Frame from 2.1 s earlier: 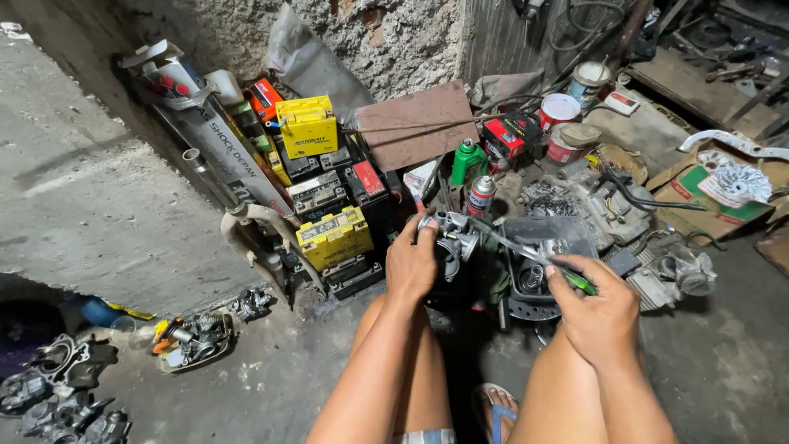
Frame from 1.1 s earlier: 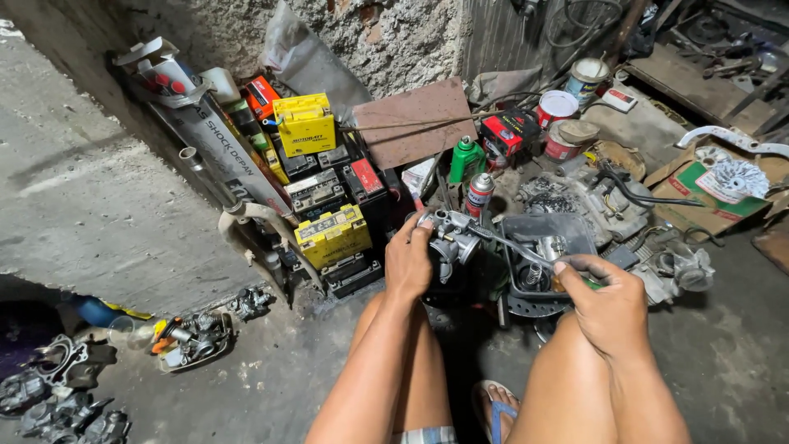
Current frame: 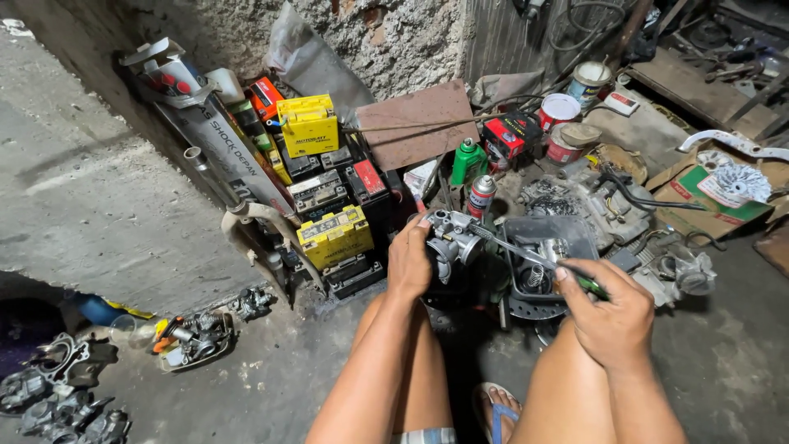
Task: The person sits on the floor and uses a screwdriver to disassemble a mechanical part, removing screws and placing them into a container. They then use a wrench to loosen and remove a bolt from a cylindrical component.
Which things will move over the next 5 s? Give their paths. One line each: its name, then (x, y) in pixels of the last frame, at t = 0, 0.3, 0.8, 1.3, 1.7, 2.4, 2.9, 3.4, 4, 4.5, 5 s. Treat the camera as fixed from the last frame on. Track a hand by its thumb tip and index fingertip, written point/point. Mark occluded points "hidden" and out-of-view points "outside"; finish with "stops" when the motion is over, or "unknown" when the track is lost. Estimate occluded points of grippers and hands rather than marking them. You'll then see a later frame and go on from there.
silver metal carburetor: (451, 239) (452, 240) (454, 241) (454, 243) (454, 243) (455, 242) (458, 245) (465, 246) stops
left hand: (419, 226)/(433, 216) (422, 228)/(431, 216) (421, 229)/(436, 216) (428, 229)/(433, 218) (429, 229)/(433, 218) (427, 229)/(432, 218) (435, 233)/(440, 216) (444, 244)/(447, 213) stops

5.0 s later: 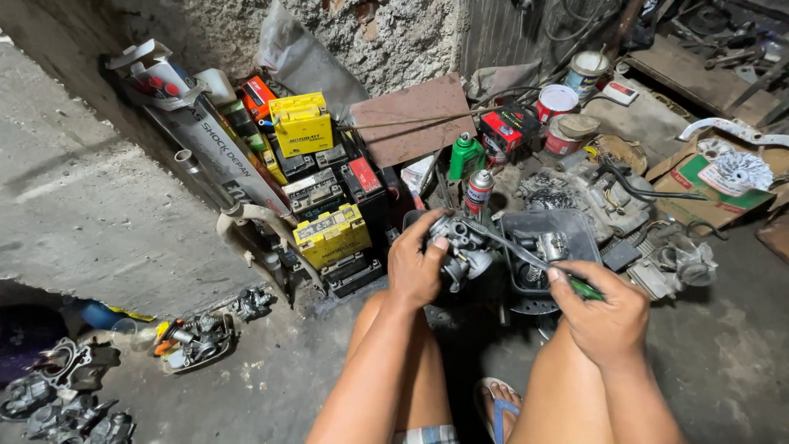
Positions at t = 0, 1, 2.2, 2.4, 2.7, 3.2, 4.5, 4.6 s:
left hand: (444, 244)/(443, 214) (456, 255)/(450, 216) (481, 271)/(455, 227) (478, 269)/(453, 225) (479, 266)/(451, 222) (480, 265)/(449, 220) stops

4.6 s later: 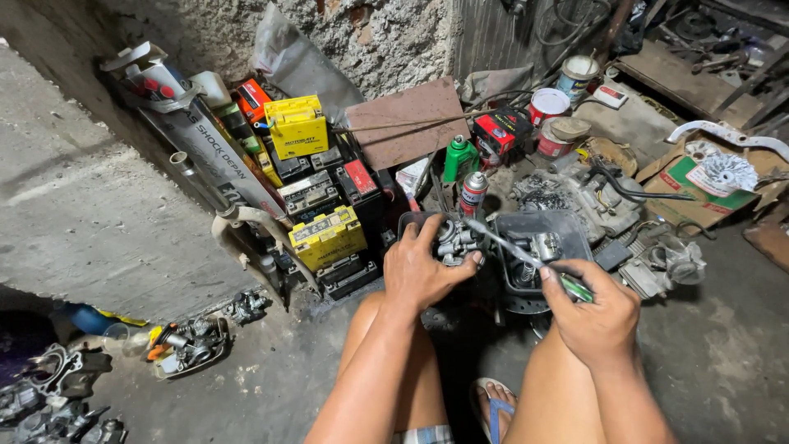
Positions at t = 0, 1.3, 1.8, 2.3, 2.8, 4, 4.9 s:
green-handled toothbrush: (529, 259) (543, 254) (542, 252) (536, 261) (532, 264) (540, 265) (547, 261)
left hand: (476, 259)/(440, 218) (476, 258)/(435, 212) (472, 258)/(435, 212) (489, 272)/(451, 217) (486, 263)/(446, 212) (481, 265)/(452, 211) (483, 273)/(462, 216)
right hand: (547, 278)/(557, 266) (565, 271)/(569, 264) (564, 272)/(571, 264) (556, 275)/(566, 270) (552, 278)/(565, 272) (560, 281)/(573, 270) (571, 274)/(577, 264)

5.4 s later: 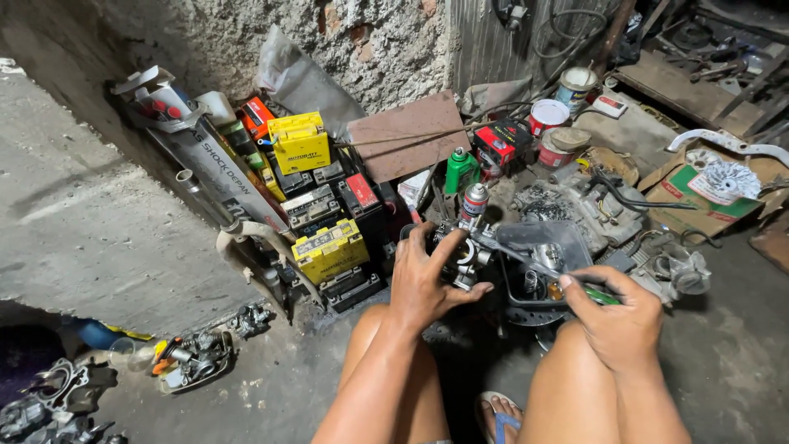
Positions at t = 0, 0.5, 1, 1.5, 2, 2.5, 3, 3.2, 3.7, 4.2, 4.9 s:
silver metal carburetor: (461, 258) (460, 256) (463, 258) (461, 260) (460, 247) (459, 246) (457, 244) (453, 242) (456, 242) (453, 247) (445, 248)
green-handled toothbrush: (546, 270) (564, 268) (557, 274) (551, 271) (569, 266) (552, 267) (538, 265) (540, 266) (552, 263) (540, 265) (536, 263)
left hand: (483, 286)/(460, 229) (482, 284)/(458, 227) (484, 288)/(455, 230) (481, 290)/(452, 230) (469, 275)/(441, 225) (463, 270)/(437, 224) (457, 262)/(436, 226) (451, 256)/(431, 223) (451, 257)/(433, 225) (442, 249)/(431, 226) (410, 237)/(430, 233)
right hand: (570, 284)/(575, 275) (591, 284)/(598, 274) (582, 287)/(585, 279) (576, 284)/(581, 274) (592, 281)/(601, 274) (576, 283)/(582, 272) (559, 281)/(566, 270) (562, 282)/(569, 272) (572, 279)/(580, 272) (560, 282)/(567, 273) (559, 280)/(565, 273)

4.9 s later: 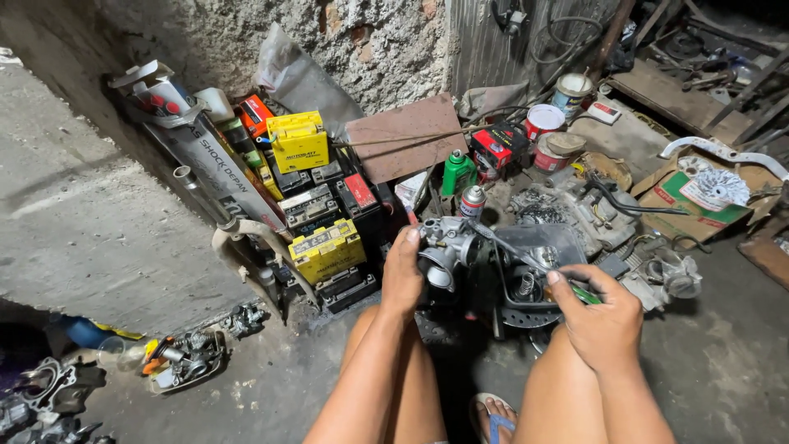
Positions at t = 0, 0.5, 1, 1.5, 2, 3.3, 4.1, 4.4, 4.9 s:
silver metal carburetor: (444, 248) (434, 245) (431, 245) (429, 242) (428, 242) stops
green-handled toothbrush: (534, 264) (530, 266) (521, 264) (514, 276) (526, 270) stops
left hand: (410, 236)/(429, 232) (387, 230)/(422, 230) (382, 225)/(425, 234) (384, 223)/(422, 230) (381, 221)/(422, 229) (380, 221)/(423, 229) (377, 224)/(418, 224) (375, 222)/(416, 222) (379, 223)/(419, 218)
right hand: (557, 281)/(563, 273) (548, 283)/(554, 274) (540, 282)/(544, 274) (532, 290)/(538, 277) (549, 286)/(554, 278) (544, 282)/(548, 277) (543, 287)/(547, 278) (549, 284)/(553, 275) (545, 289)/(548, 278)

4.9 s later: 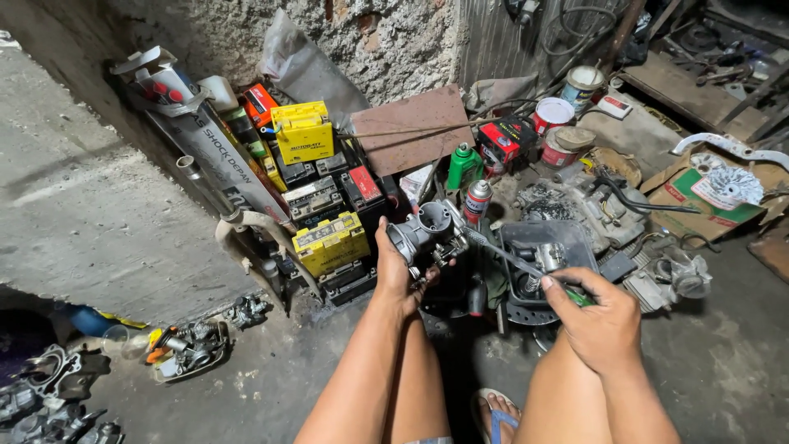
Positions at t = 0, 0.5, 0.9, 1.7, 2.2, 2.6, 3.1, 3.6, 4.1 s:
silver metal carburetor: (427, 236) (429, 237) (425, 235) (429, 238) (441, 243) (435, 239) (425, 235) stops
green-handled toothbrush: (528, 268) (526, 268) (525, 270) (522, 265) (518, 255) (524, 253) (526, 257) (519, 269) (520, 268)
left hand: (382, 218)/(423, 214) (384, 218)/(426, 224) (381, 218)/(424, 218) (381, 222)/(422, 218) (393, 216)/(428, 234) (385, 220)/(424, 225) (377, 221)/(417, 223) stops
right hand: (551, 288)/(555, 276) (548, 289)/(550, 279) (546, 291)/(550, 283) (541, 283)/(542, 279) (534, 274)/(534, 271) (544, 276)/(548, 273) (546, 281)/(545, 278) (540, 286)/(546, 278) (540, 285)/(548, 276)

